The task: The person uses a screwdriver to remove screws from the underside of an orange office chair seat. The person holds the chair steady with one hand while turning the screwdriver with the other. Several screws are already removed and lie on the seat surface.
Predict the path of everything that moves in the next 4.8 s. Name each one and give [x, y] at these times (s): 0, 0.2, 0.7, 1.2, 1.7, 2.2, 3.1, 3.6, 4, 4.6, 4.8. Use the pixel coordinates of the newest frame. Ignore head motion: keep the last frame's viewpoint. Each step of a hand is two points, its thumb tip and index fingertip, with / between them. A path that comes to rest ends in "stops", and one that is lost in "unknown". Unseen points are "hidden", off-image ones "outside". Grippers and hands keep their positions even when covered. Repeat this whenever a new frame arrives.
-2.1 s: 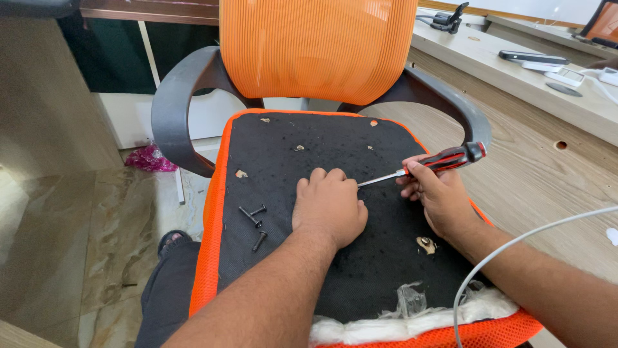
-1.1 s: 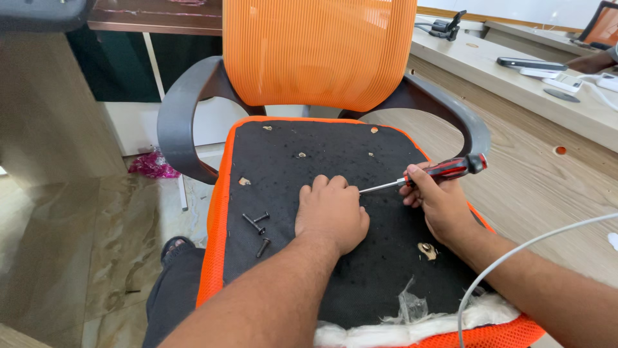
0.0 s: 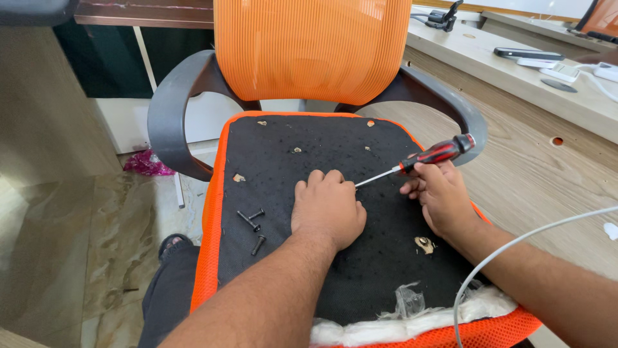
right hand: [419, 163]/[412, 160] [419, 160]/[409, 169] [425, 173]/[412, 154] [413, 162]/[408, 171] [410, 163]/[404, 173] [410, 163]/[403, 174] [408, 163]/[402, 168] [408, 164]/[410, 166] [410, 161]/[406, 166] [411, 161]/[408, 178] [414, 165]/[408, 174]

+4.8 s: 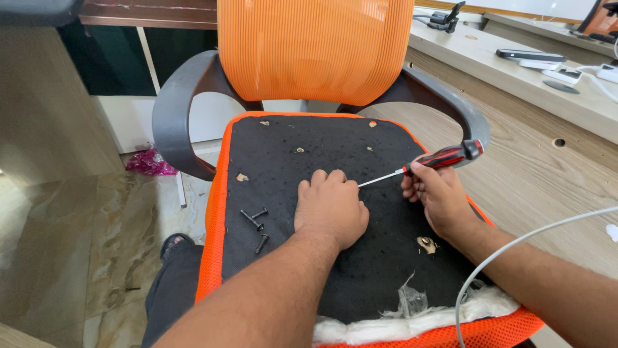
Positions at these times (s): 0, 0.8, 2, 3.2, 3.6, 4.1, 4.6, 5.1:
right hand: [416, 165]/[410, 174] [418, 167]/[406, 169] [412, 169]/[400, 170] [411, 161]/[406, 169] [419, 173]/[411, 157] [419, 171]/[411, 156] [421, 170]/[407, 163] [419, 169]/[430, 149]

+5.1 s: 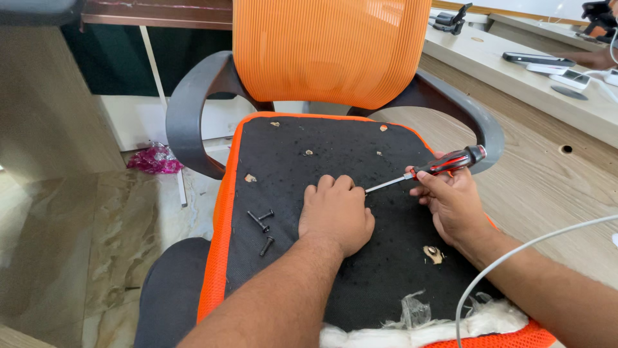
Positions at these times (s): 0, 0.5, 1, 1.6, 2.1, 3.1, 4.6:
left hand: [368, 213]/[356, 202] [368, 214]/[358, 203] [369, 212]/[359, 202] [358, 199]/[359, 195] [363, 202]/[359, 197] stops
right hand: [424, 175]/[436, 154] [425, 175]/[437, 163] [424, 165]/[433, 164] [429, 163]/[438, 154] [426, 157]/[449, 156] [433, 159]/[448, 153] [429, 164]/[441, 151]

